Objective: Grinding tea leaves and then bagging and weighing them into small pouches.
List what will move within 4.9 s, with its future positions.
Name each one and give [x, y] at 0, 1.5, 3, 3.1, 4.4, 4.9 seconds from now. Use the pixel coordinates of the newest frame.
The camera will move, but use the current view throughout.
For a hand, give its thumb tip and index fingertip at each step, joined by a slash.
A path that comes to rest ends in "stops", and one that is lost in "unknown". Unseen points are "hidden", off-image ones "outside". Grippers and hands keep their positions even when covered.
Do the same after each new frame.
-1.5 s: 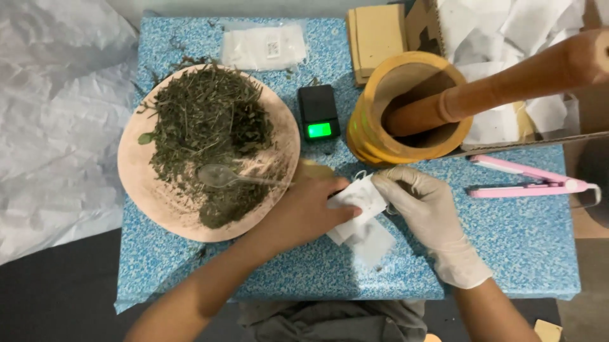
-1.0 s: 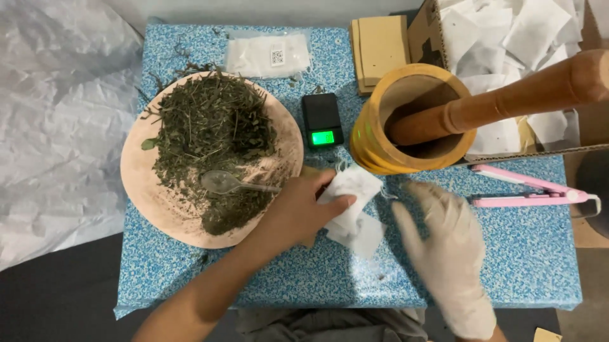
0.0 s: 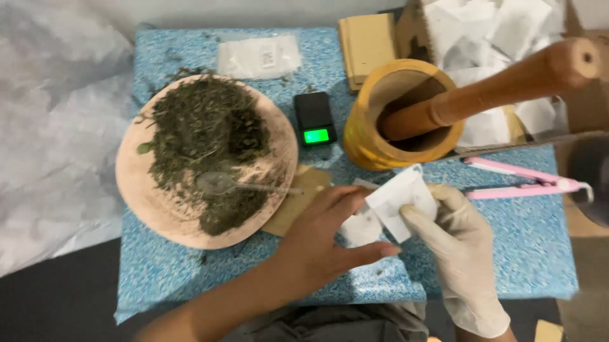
white drawstring tea pouch: [401, 201] [279, 195] [275, 193] [280, 191] [273, 179] [284, 185]
left hand: [387, 246]/[378, 197] [349, 217]/[355, 182] [341, 202]/[338, 188] [339, 204]/[341, 179] [331, 193]/[326, 178] [332, 198]/[333, 173]
right hand: [407, 212]/[413, 191] [329, 213]/[330, 203] [322, 199]/[329, 188] [325, 197]/[331, 187] [335, 189]/[335, 181] [334, 196]/[332, 180]

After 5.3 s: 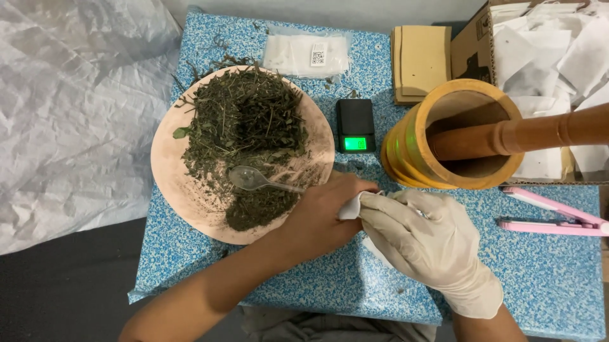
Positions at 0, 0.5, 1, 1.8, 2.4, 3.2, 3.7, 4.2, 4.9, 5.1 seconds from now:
clear plastic spoon: [264, 181] [264, 181] [264, 181] [279, 178] [309, 190] [306, 198] [342, 160] [343, 157] [358, 146] [353, 154]
white drawstring tea pouch: [353, 206] [354, 208] [354, 209] [233, 131] [231, 128] [257, 126] [307, 148] [318, 153] [321, 164] [323, 161]
left hand: [364, 217]/[375, 191] [372, 218]/[372, 193] [360, 208]/[364, 195] [250, 122]/[234, 123] [244, 124]/[227, 127] [272, 129]/[255, 134] [312, 157]/[304, 143] [318, 169]/[313, 148] [340, 177]/[325, 159] [341, 179]/[323, 158]
right hand: [368, 217]/[363, 209] [358, 228]/[360, 213] [353, 226]/[363, 212] [286, 180]/[294, 176] [326, 180]/[333, 167] [355, 211]/[340, 188] [394, 176]/[384, 145] [374, 155]/[367, 133] [340, 161]/[331, 139] [435, 129]/[431, 146]

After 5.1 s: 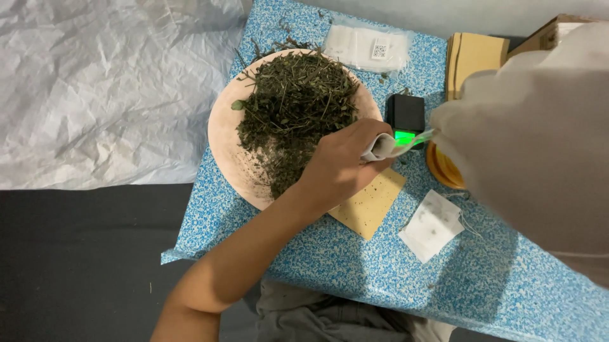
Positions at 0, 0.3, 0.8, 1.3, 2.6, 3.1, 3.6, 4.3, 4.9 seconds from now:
clear plastic spoon: [411, 143] [426, 125] [321, 164] [325, 160] stops
white drawstring tea pouch: [379, 147] [359, 129] [305, 104] [372, 168] [400, 108] [400, 108] [400, 108] [412, 107] [482, 268]
left hand: [398, 164]/[389, 141] [379, 134]/[369, 124] [320, 70]/[331, 72] [408, 157]/[415, 143] [408, 101]/[412, 74] [385, 100]/[386, 79] [378, 104]/[373, 94] [398, 111]/[392, 117] [478, 268]/[469, 263]
right hand: [499, 126]/[493, 142] [477, 121]/[463, 120] [345, 185]/[343, 176] [378, 182]/[383, 175] [392, 206]/[389, 185] [384, 211]/[380, 189] [379, 216]/[374, 198] [379, 217]/[373, 202] [493, 272]/[490, 268]

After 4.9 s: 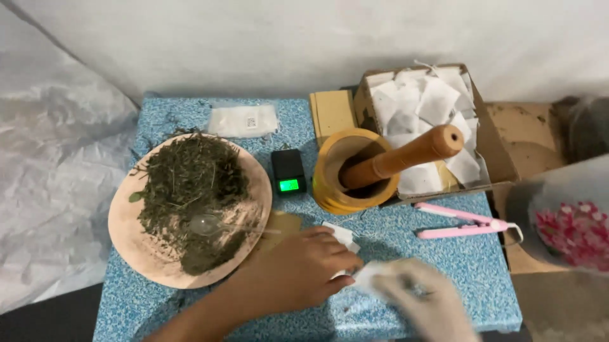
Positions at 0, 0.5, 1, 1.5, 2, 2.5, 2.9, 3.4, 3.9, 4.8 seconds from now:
white drawstring tea pouch: [341, 237] [341, 237] [341, 237] [338, 255] [333, 250] [325, 233] [317, 232] [317, 243] [304, 238] [190, 199]
left hand: [350, 280]/[347, 277] [245, 189]/[255, 192] [195, 167]/[195, 153] [233, 184]/[240, 172] [321, 257]/[333, 220] [321, 240]/[319, 244] [317, 239]/[310, 239] [316, 247]/[314, 240] [317, 253]/[323, 216] [216, 195]/[214, 202]
right hand: [382, 278]/[382, 274] [468, 111]/[473, 97] [348, 258]/[351, 226] [342, 244]/[349, 237] [349, 250]/[347, 227] [334, 245]/[335, 218] [329, 240]/[328, 229] [324, 252]/[319, 240] [316, 259]/[315, 240] [260, 226]/[267, 210]

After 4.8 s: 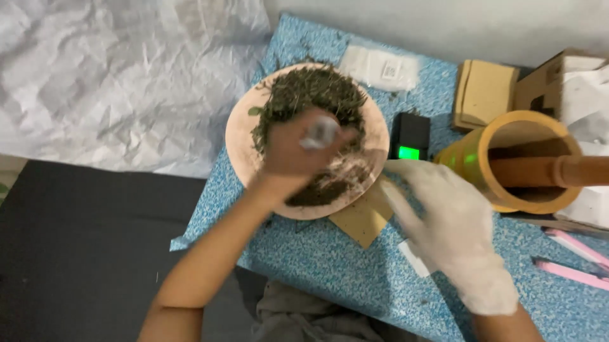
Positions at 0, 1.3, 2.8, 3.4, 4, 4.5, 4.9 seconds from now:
clear plastic spoon: [341, 174] [313, 175] [353, 147] [350, 144] [319, 168] stops
white drawstring tea pouch: [320, 133] [289, 128] [343, 153] [344, 155] [284, 116] [374, 142] [413, 112]
left hand: [352, 138]/[338, 145] [310, 117]/[305, 116] [335, 152]/[338, 142] [360, 163]/[354, 140] [294, 93]/[304, 91] [384, 141]/[392, 131] [418, 110]/[416, 104]
right hand: [382, 187]/[393, 173] [329, 180]/[329, 178] [360, 147]/[400, 168] [432, 139]/[425, 168] [333, 170]/[338, 153] [377, 168]/[377, 165] [359, 238]/[369, 199]

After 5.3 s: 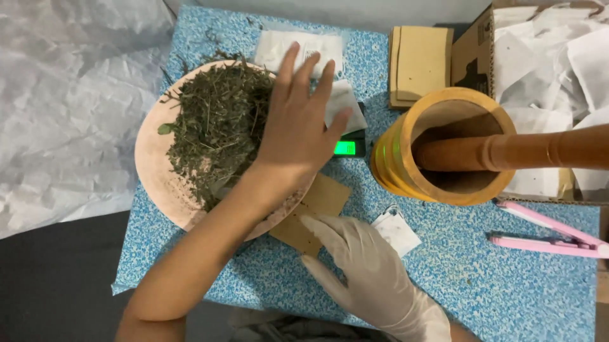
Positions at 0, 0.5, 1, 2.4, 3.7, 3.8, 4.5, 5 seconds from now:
white drawstring tea pouch: [344, 106] [344, 106] [344, 106] outside hidden hidden hidden hidden
white drawstring tea pouches: [397, 233] [397, 233] [397, 233] [397, 233] [382, 246] [382, 252] [393, 235] [373, 217]
left hand: [349, 110]/[332, 67] [306, 118]/[305, 91] [309, 119]/[310, 104] [405, 239]/[412, 209] [214, 109]/[215, 91] [219, 112]/[219, 92] [337, 198]/[346, 170] [355, 217]/[366, 212]
right hand: [304, 259]/[305, 218] [298, 265]/[299, 230] [291, 273]/[289, 241] outside [387, 247]/[385, 214] [391, 250]/[396, 229] [411, 247]/[412, 229] [384, 232]/[398, 202]

